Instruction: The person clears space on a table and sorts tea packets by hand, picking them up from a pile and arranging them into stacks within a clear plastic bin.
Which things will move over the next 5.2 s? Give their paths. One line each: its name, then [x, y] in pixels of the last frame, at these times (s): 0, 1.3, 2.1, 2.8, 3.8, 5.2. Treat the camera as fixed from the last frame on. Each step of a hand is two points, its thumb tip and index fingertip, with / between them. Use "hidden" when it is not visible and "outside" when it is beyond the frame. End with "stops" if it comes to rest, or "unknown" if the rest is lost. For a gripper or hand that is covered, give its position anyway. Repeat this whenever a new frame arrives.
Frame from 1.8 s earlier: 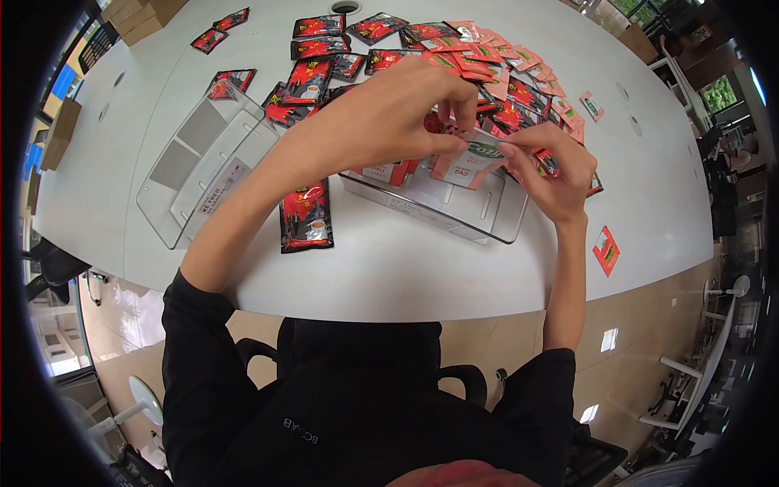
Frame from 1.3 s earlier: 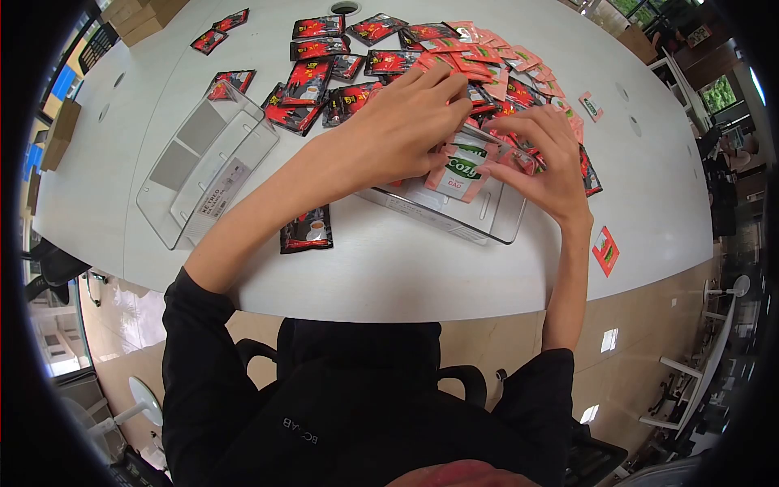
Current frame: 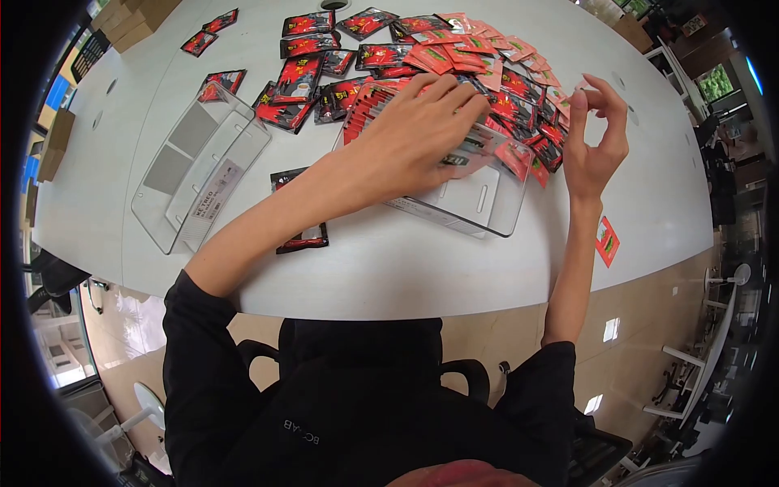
pink Cozy tea packet: [463, 156] [443, 167] stops
pink Cozy tea packet: hidden [519, 64] [472, 139] [455, 153] [469, 199] [494, 142]
left hand: [450, 162]/[486, 114] [450, 44]/[420, 9] [476, 116]/[460, 100] [443, 133]/[446, 112] [465, 140]/[491, 98] [478, 135]/[453, 118]
right hand: [570, 94]/[583, 80] [540, 87]/[526, 77] [514, 126]/[527, 106] [484, 143]/[496, 123] [488, 152]/[494, 141] [528, 132]/[522, 119]

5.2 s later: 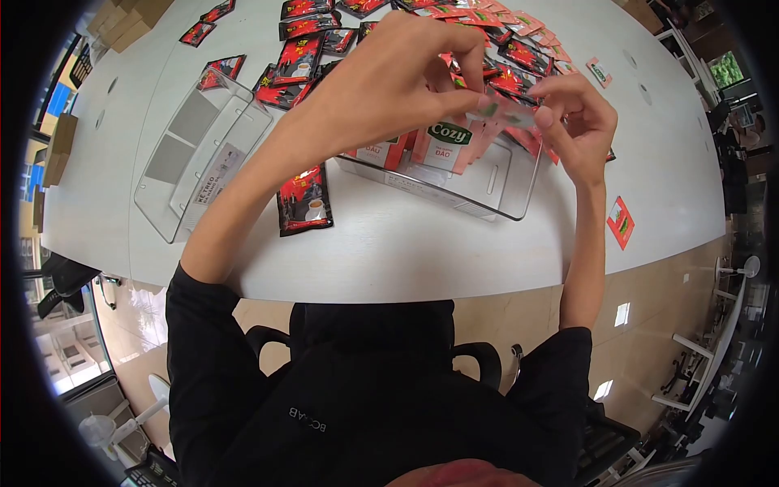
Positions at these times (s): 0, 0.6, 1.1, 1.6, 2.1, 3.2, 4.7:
pink Cozy tea packet: [446, 142] [446, 142] [446, 142] [446, 142] [443, 160] [449, 164] [453, 153]
pink Cozy tea packet: [503, 113] [479, 110] [461, 133] [456, 127] hidden hidden hidden
left hand: [485, 105]/[457, 89] [478, 105]/[477, 67] [452, 108]/[477, 72] [438, 130]/[462, 96] [420, 139]/[468, 93] [420, 135]/[474, 98] [443, 130]/[489, 80]
right hand: [538, 103]/[532, 89] [509, 127]/[515, 121] [486, 134]/[489, 108] [479, 142]/[478, 116] [470, 145]/[458, 130] [477, 142]/[472, 124] [465, 155]/[475, 110]

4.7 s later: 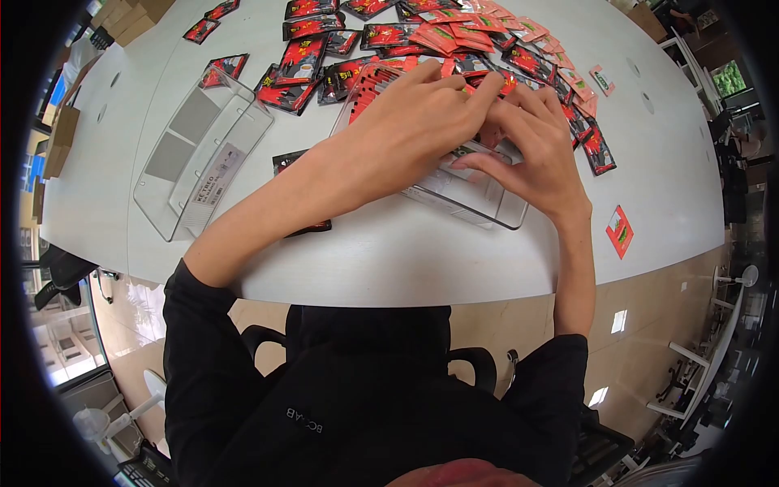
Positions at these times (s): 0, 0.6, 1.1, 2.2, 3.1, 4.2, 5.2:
pink Cozy tea packet: hidden hidden hidden [533, 74] [528, 85] [542, 72] [515, 108]
left hand: [443, 135]/[491, 87] [449, 137]/[496, 91] [307, 95]/[291, 82] [326, 114]/[319, 115] [328, 118]/[321, 117] unknown
right hand: [465, 161]/[476, 116] [578, 82]/[579, 69] [580, 93]/[581, 90] [555, 83]/[572, 50] [522, 92]/[534, 47] [566, 74]/[571, 54] [505, 137]/[503, 80]

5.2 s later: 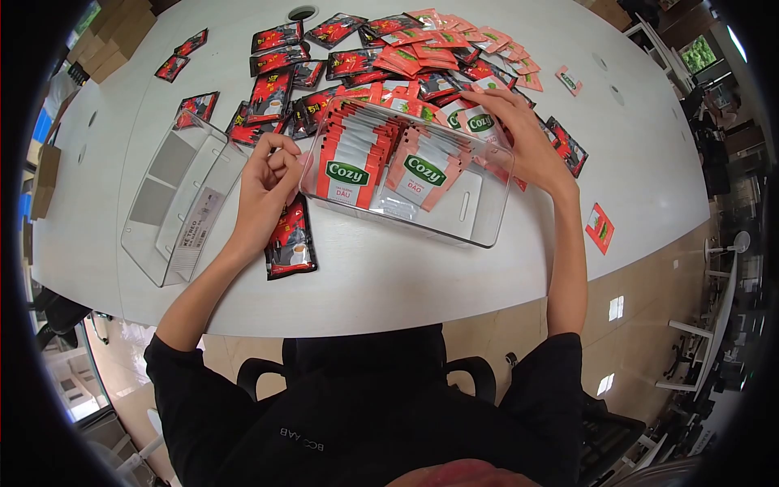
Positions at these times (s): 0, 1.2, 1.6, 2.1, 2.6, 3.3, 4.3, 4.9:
pink Cozy tea packet: [482, 124] [511, 114] [488, 112] [507, 114] [503, 122] [505, 124] [525, 116] [509, 126]
pink Cozy tea packet: [455, 118] [455, 118] [455, 118] [455, 118] [455, 118] [486, 92] [488, 112] [488, 112]
right hand: [475, 153]/[468, 97] [508, 92]/[517, 81] [486, 108]/[502, 103] [508, 94]/[518, 95] [496, 100]/[515, 108] [499, 100]/[515, 104] [531, 97]/[519, 90] [497, 142]/[513, 68]

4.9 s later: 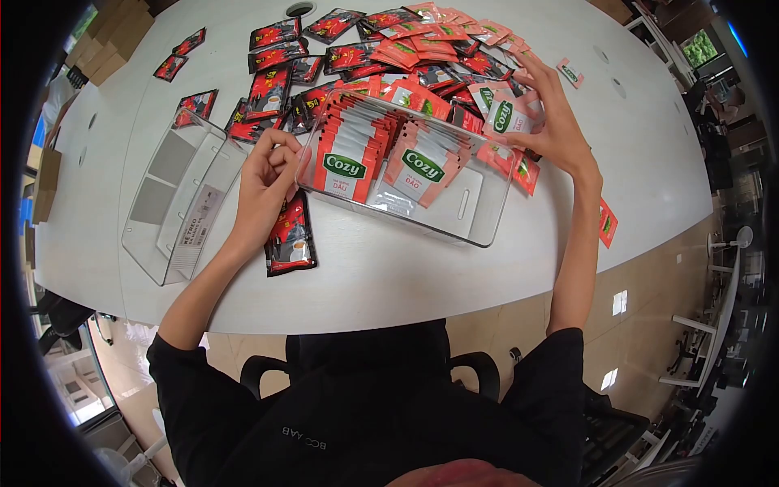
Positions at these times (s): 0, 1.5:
pink Cozy tea packet: [510, 118] [527, 100]
right hand: [498, 135]/[513, 59] [539, 87]/[538, 60]

